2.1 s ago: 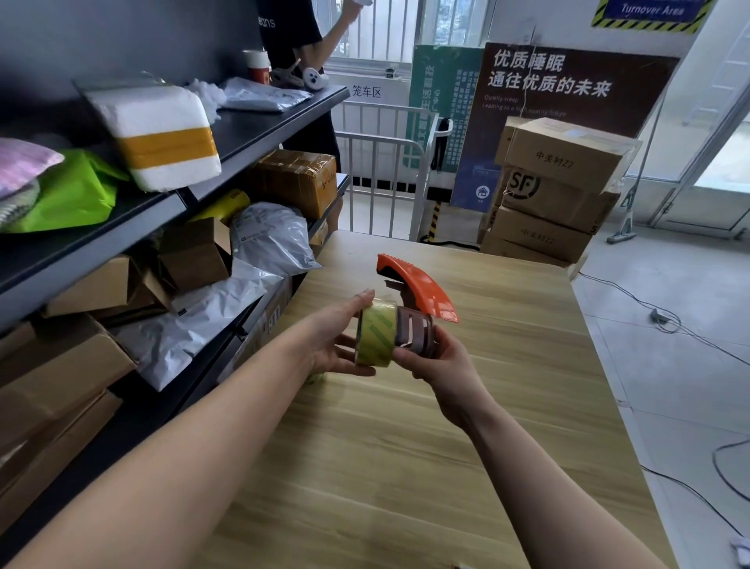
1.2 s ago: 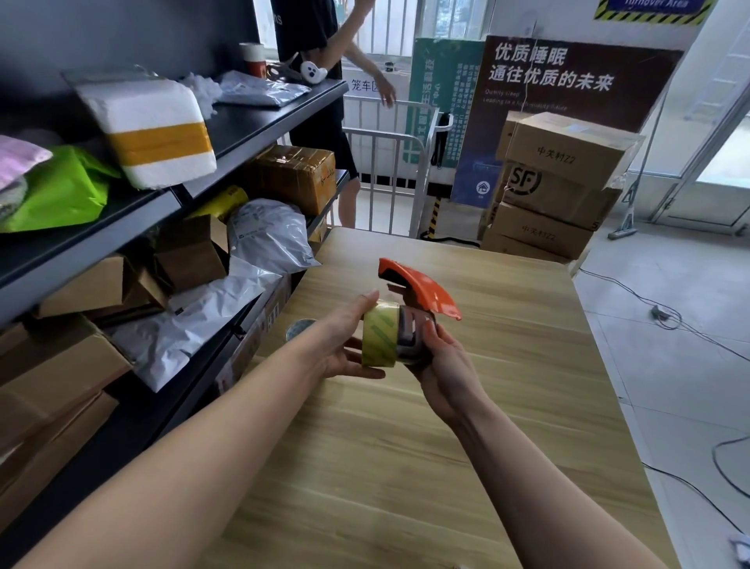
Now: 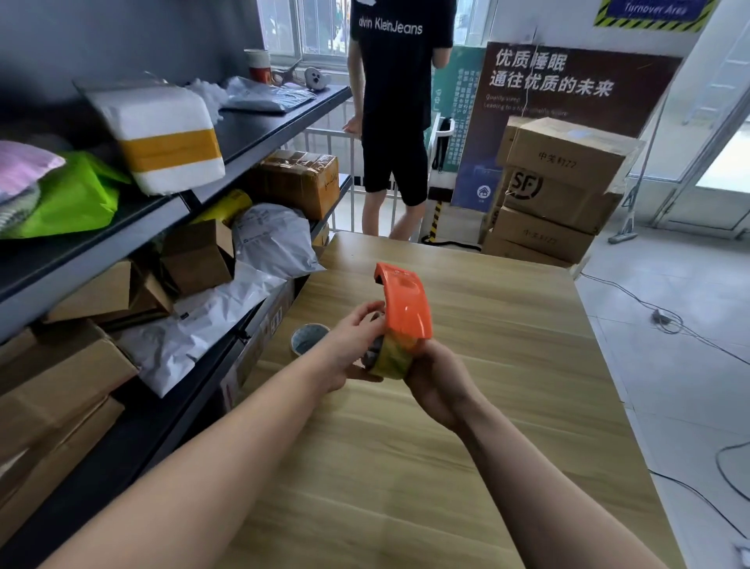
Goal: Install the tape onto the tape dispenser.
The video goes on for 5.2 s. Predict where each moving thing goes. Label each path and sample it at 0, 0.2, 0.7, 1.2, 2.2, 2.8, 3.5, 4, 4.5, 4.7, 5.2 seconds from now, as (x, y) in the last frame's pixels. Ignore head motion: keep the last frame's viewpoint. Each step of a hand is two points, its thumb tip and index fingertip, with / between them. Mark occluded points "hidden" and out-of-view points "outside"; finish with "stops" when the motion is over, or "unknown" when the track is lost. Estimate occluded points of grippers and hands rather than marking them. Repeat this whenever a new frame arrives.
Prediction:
orange and grey tape dispenser: (403, 314) (398, 314) (403, 313) (410, 325) (389, 350) (373, 367) (375, 358) (365, 361) (378, 350) (385, 346) (379, 343)
yellow-green tape roll: (390, 354) (389, 352) (382, 351) (375, 340) (383, 324) (383, 335) (387, 328) (381, 333) (386, 323) (393, 319) (388, 316)
left hand: (397, 313)/(390, 306) (405, 325)/(397, 300) (399, 350)/(402, 302) (392, 345)/(387, 301) (372, 344)/(388, 311) (375, 323)/(395, 312) (389, 334)/(403, 311) (378, 329)/(378, 329) (360, 308)/(361, 308) (354, 306)/(357, 308) (340, 304)/(342, 305)
right hand: (401, 346)/(375, 329) (437, 311)/(388, 326) (415, 325)/(384, 331) (394, 329)/(409, 318) (365, 392)/(366, 348) (366, 401)/(367, 359) (368, 395)/(370, 353) (358, 402)/(362, 365) (367, 388)/(374, 356) (370, 378)/(381, 342) (362, 372)/(380, 350)

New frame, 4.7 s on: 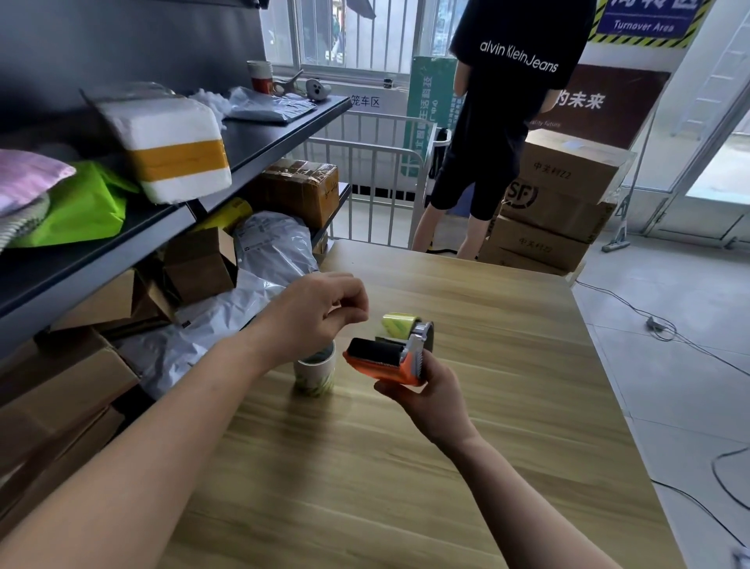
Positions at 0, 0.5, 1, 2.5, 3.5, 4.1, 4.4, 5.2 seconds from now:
orange and grey tape dispenser: (391, 354) (386, 352) (375, 364) (417, 447) outside outside outside outside
yellow-green tape roll: (400, 327) (393, 325) hidden hidden hidden hidden hidden outside
left hand: (363, 316)/(366, 317) (349, 313)/(352, 315) (362, 284)/(360, 285) (396, 459)/(394, 464) outside outside outside outside
right hand: (377, 387)/(387, 351) (369, 381)/(386, 359) (367, 382)/(387, 392) (398, 422)/(402, 434) (383, 567)/outside outside outside outside

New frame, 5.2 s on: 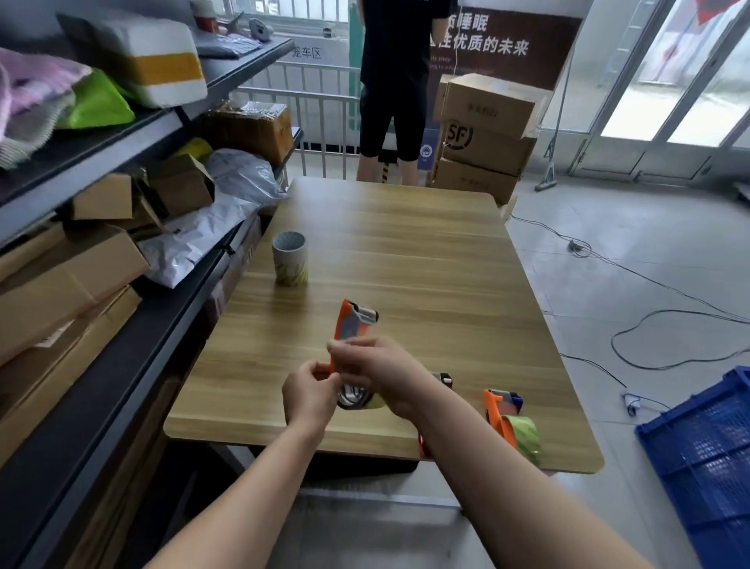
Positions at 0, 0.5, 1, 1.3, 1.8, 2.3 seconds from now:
orange and grey tape dispenser: (354, 350) (363, 378) (369, 400) (366, 409) stops
yellow-green tape roll: (361, 393) (371, 398) (372, 418) (369, 421) stops
left hand: (341, 377)/(340, 374) (345, 407)/(345, 402) (346, 428)/(353, 424) (345, 433)/(356, 430) (345, 435)/(347, 433) (339, 416)/(345, 413)
right hand: (329, 341)/(329, 353) (387, 379)/(376, 379) (376, 416)/(382, 407) (379, 423)/(379, 416) (375, 422)/(376, 420) (372, 423)/(373, 417)

